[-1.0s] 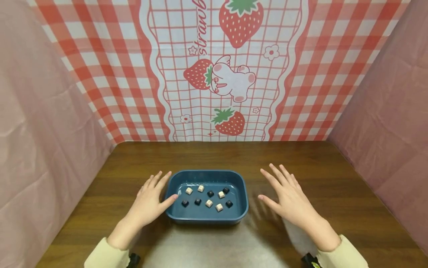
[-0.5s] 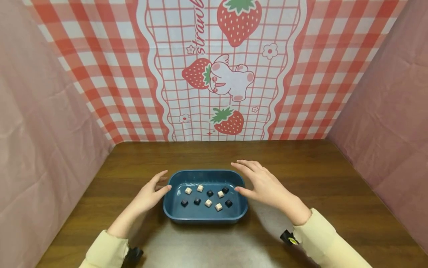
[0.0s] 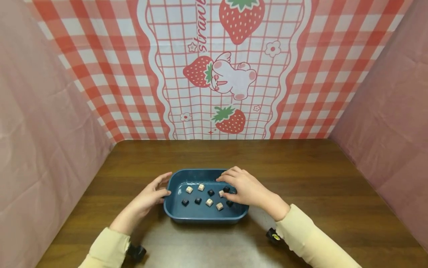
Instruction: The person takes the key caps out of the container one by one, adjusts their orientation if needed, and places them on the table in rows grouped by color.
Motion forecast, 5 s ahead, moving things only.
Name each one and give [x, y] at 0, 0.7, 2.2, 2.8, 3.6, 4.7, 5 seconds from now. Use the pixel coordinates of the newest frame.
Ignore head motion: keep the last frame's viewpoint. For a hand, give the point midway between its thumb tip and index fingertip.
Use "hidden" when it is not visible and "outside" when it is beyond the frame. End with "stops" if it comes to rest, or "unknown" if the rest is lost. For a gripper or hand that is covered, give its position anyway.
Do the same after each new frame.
pale pink keycap: [219, 206] [219, 206] [228, 189] [241, 174] [250, 166] [254, 165] [254, 165]
right hand: [224, 187] [220, 202] [233, 189] [246, 173] [255, 165] [259, 164] [258, 164]

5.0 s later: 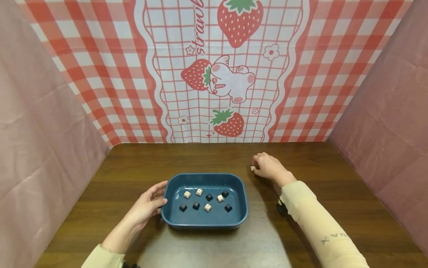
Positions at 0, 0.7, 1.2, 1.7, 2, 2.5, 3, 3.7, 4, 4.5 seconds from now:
pale pink keycap: [220, 198] [220, 198] [220, 198] [220, 198] [220, 198] [220, 198] [220, 198] [219, 197] [220, 193] [228, 183]
right hand: [257, 167] [256, 162] [245, 164] [233, 175] [228, 183] [223, 192] [223, 196] [224, 196] [226, 192] [234, 183]

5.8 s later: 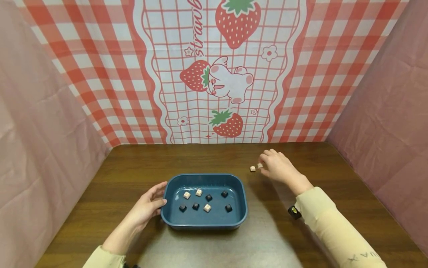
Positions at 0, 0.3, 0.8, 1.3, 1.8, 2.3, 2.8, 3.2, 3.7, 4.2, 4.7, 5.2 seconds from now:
right hand: [265, 166] [268, 167] [266, 167] [265, 167] [265, 167] [263, 163] [255, 161] [246, 164] [230, 175] [218, 191] [210, 198] [211, 205]

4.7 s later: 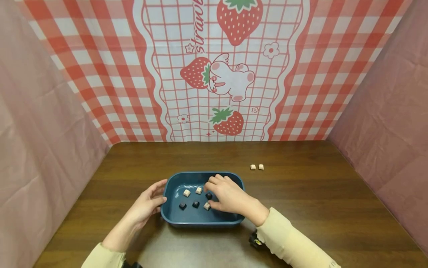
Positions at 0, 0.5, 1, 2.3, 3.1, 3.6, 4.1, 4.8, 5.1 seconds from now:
pale pink keycap: [207, 206] [206, 206] [207, 206] [227, 184] [251, 164] [260, 160] [266, 161] [271, 166] [270, 167]
right hand: [210, 197] [211, 204] [211, 205] [232, 184] [255, 164] [265, 160] [271, 161] [275, 165] [274, 167]

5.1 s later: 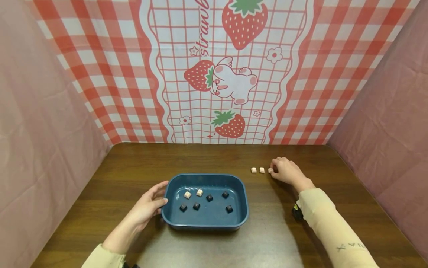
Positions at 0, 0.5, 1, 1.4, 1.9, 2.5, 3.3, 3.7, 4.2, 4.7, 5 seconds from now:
right hand: [275, 170] [274, 169] [269, 166] [262, 163] [250, 162] [233, 163] [210, 173] [206, 184] [204, 188] stops

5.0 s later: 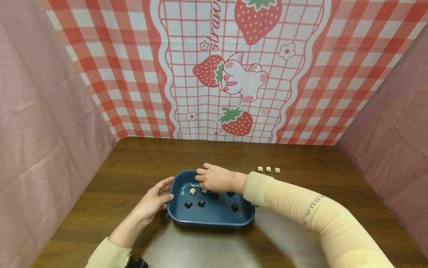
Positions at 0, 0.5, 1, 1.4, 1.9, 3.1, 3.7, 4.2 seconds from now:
pale pink keycap: [204, 191] [206, 191] [213, 187] [225, 177] [242, 169] [282, 164] [286, 170] [285, 171]
right hand: [208, 188] [209, 188] [217, 184] [229, 175] [247, 168] [288, 164] [293, 170] [291, 170]

